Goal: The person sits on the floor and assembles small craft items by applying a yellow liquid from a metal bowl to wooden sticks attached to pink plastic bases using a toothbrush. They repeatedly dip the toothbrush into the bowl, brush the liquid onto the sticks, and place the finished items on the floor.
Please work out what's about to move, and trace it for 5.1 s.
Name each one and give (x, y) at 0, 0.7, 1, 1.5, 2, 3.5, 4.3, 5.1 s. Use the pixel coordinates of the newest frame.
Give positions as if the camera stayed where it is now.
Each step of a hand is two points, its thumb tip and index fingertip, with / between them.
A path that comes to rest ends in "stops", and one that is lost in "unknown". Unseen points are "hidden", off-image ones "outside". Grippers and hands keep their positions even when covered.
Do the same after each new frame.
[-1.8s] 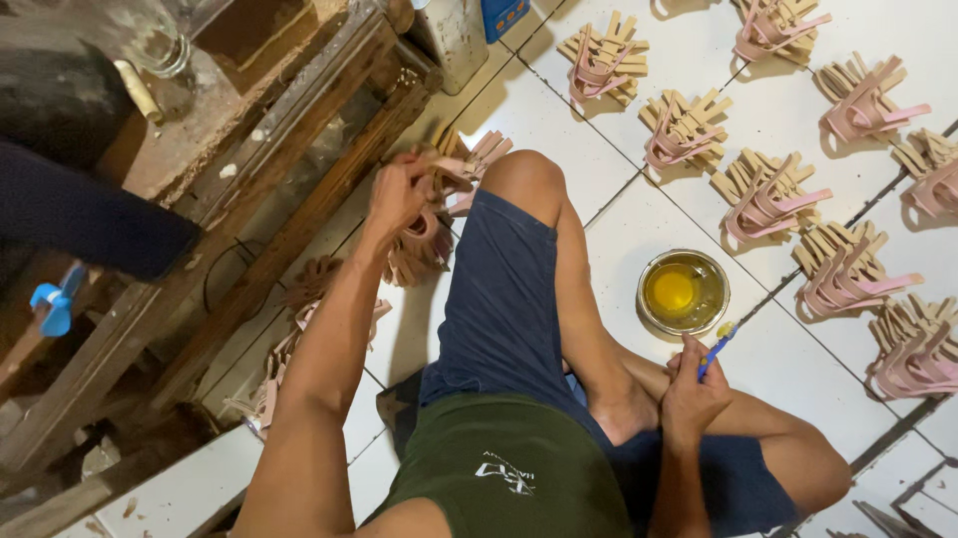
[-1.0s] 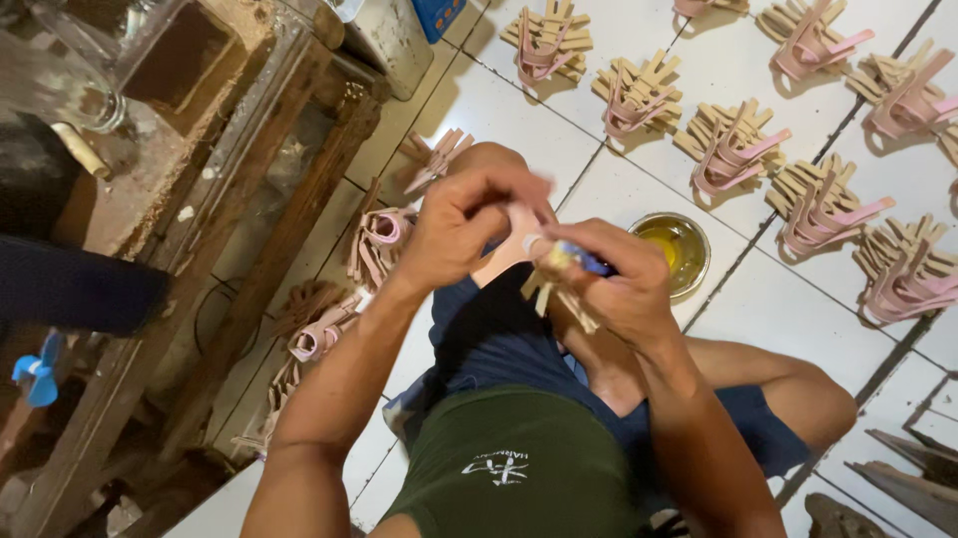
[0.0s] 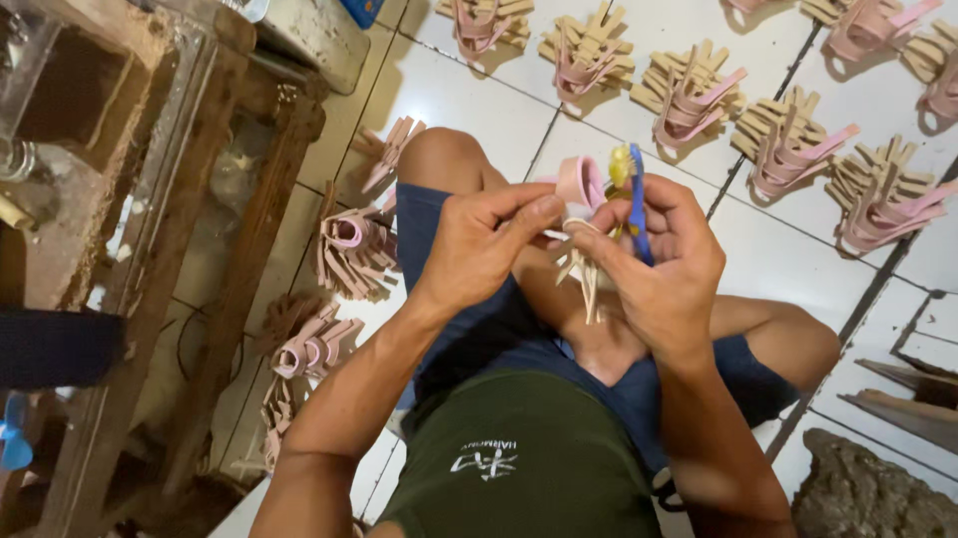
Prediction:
blue and yellow toothbrush: (638, 206) (626, 224) (655, 233) (665, 251) (747, 236) (768, 254) (770, 275) (749, 263)
pink strap piece with woven tan strips: (579, 224) (570, 261) (579, 301) (593, 254) (618, 249) (626, 264) (633, 288) (640, 312)
left hand: (549, 206)/(561, 193) (555, 253)/(560, 233) (568, 278)/(570, 255) (562, 241)/(579, 198) (578, 245)/(593, 232) (600, 272)/(619, 236) (612, 270)/(629, 251) (636, 308)/(623, 327)
right hand: (580, 235)/(620, 184) (572, 262)/(614, 195) (622, 248)/(614, 226) (627, 246)/(655, 222) (664, 245)/(669, 239) (680, 256)/(683, 251) (687, 265)/(689, 258) (689, 263)/(699, 249)

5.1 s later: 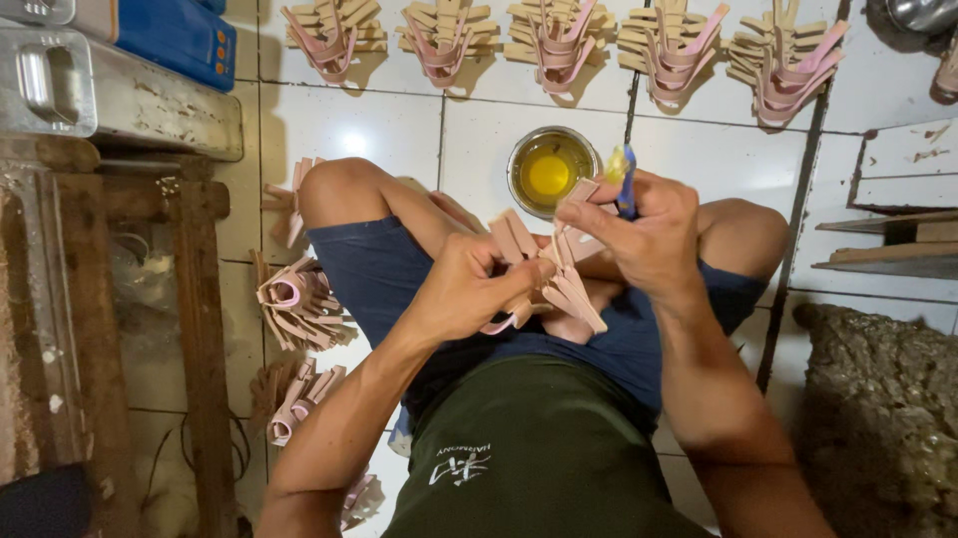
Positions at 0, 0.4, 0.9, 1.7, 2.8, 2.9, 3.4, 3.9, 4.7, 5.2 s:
blue and yellow toothbrush: (627, 185) (623, 203) (632, 224) (633, 179) (647, 170) (670, 155) (634, 193) (626, 177) (650, 150) (571, 176)
pink strap piece with woven tan strips: (548, 269) (534, 231) (534, 240) (556, 256) (551, 248) (545, 220) (540, 214) (514, 252) (523, 207) (442, 235)
left hand: (542, 266)/(540, 288) (530, 238)/(535, 231) (527, 242)/(535, 241) (547, 251)/(554, 259) (543, 249)/(541, 218) (527, 231)/(521, 206) (527, 232)/(520, 203) (478, 256)/(507, 243) (489, 209)/(484, 176) (415, 227)/(406, 200)
right hand: (574, 206)/(581, 189) (580, 232)/(578, 218) (581, 233)/(585, 219) (595, 215)/(593, 201) (589, 204)/(585, 197) (611, 200)/(599, 187) (587, 225)/(586, 214) (561, 221)/(564, 209) (601, 181)/(595, 180) (578, 184)/(576, 174)

